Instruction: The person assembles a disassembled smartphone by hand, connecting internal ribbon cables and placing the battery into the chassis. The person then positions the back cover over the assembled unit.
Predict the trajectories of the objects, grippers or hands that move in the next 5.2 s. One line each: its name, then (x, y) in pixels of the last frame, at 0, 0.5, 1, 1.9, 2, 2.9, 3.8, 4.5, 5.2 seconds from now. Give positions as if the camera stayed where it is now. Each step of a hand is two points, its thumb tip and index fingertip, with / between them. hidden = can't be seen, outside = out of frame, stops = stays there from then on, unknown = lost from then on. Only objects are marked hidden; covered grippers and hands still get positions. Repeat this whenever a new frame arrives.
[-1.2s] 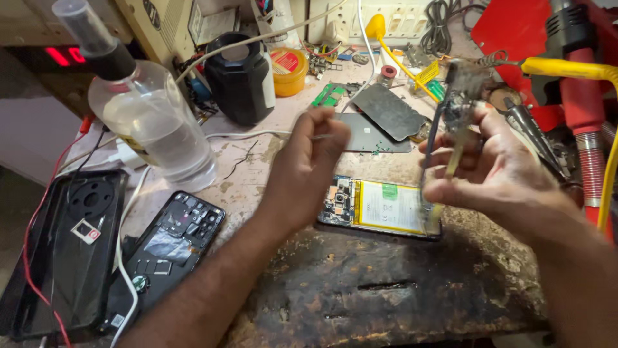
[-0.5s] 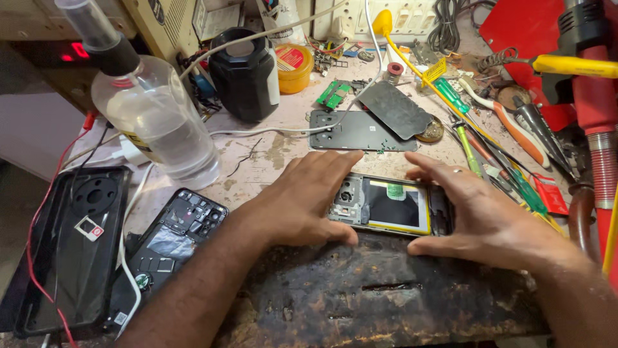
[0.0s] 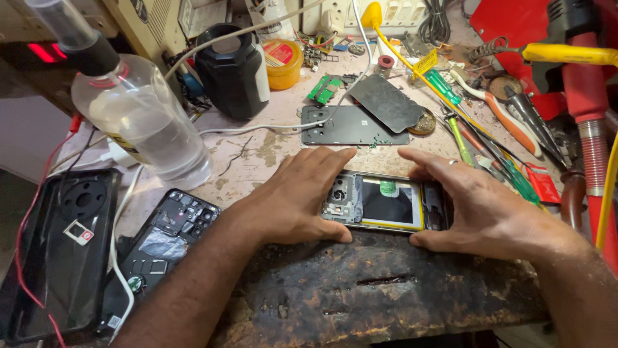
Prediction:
grey phone inner back frame with black film: (382, 201) (393, 185) (381, 142) (353, 146) (345, 138) (338, 131) (406, 143) (411, 144) (372, 132)
open smartphone with yellow-edged battery: (382, 203) (394, 186) (383, 143) (357, 150) (349, 141) (342, 132) (410, 133) (415, 131) (373, 134)
left hand: (348, 245)/(350, 146) (363, 169)/(316, 118) (332, 128)/(338, 114) (327, 90)/(330, 89) (317, 83)/(317, 81) (306, 87)/(315, 81) (391, 157)/(404, 124) (389, 150)/(405, 123) (346, 103)/(355, 92)
right hand: (417, 240)/(397, 145) (423, 222)/(443, 125) (389, 202)/(430, 118) (394, 174)/(383, 149) (390, 183)/(375, 163) (402, 176)/(378, 166) (458, 150)/(449, 123) (454, 144)/(451, 130) (409, 101)/(396, 97)

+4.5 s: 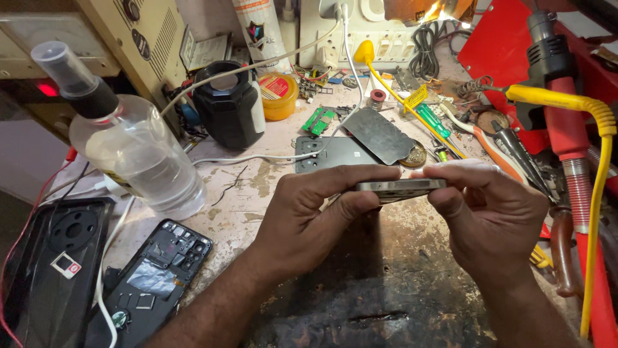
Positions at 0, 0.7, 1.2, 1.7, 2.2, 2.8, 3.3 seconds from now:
grey phone inner back frame with black film: (396, 190) (360, 175) (356, 185) (366, 160) (373, 174) (366, 139) (360, 172)
open smartphone with yellow-edged battery: (396, 186) (360, 178) (356, 188) (365, 163) (373, 172) (366, 139) (360, 170)
left hand: (374, 199)/(389, 172) (333, 149)/(343, 137) (328, 156)/(342, 150) (340, 163)/(354, 167) (349, 189)/(359, 167) (331, 151)/(310, 117) (334, 160)/(337, 132)
right hand: (437, 192)/(435, 175) (394, 146)/(383, 141) (397, 152)/(374, 163) (403, 143)/(387, 148) (389, 175)/(392, 149) (410, 146)/(398, 136) (403, 165)/(403, 132)

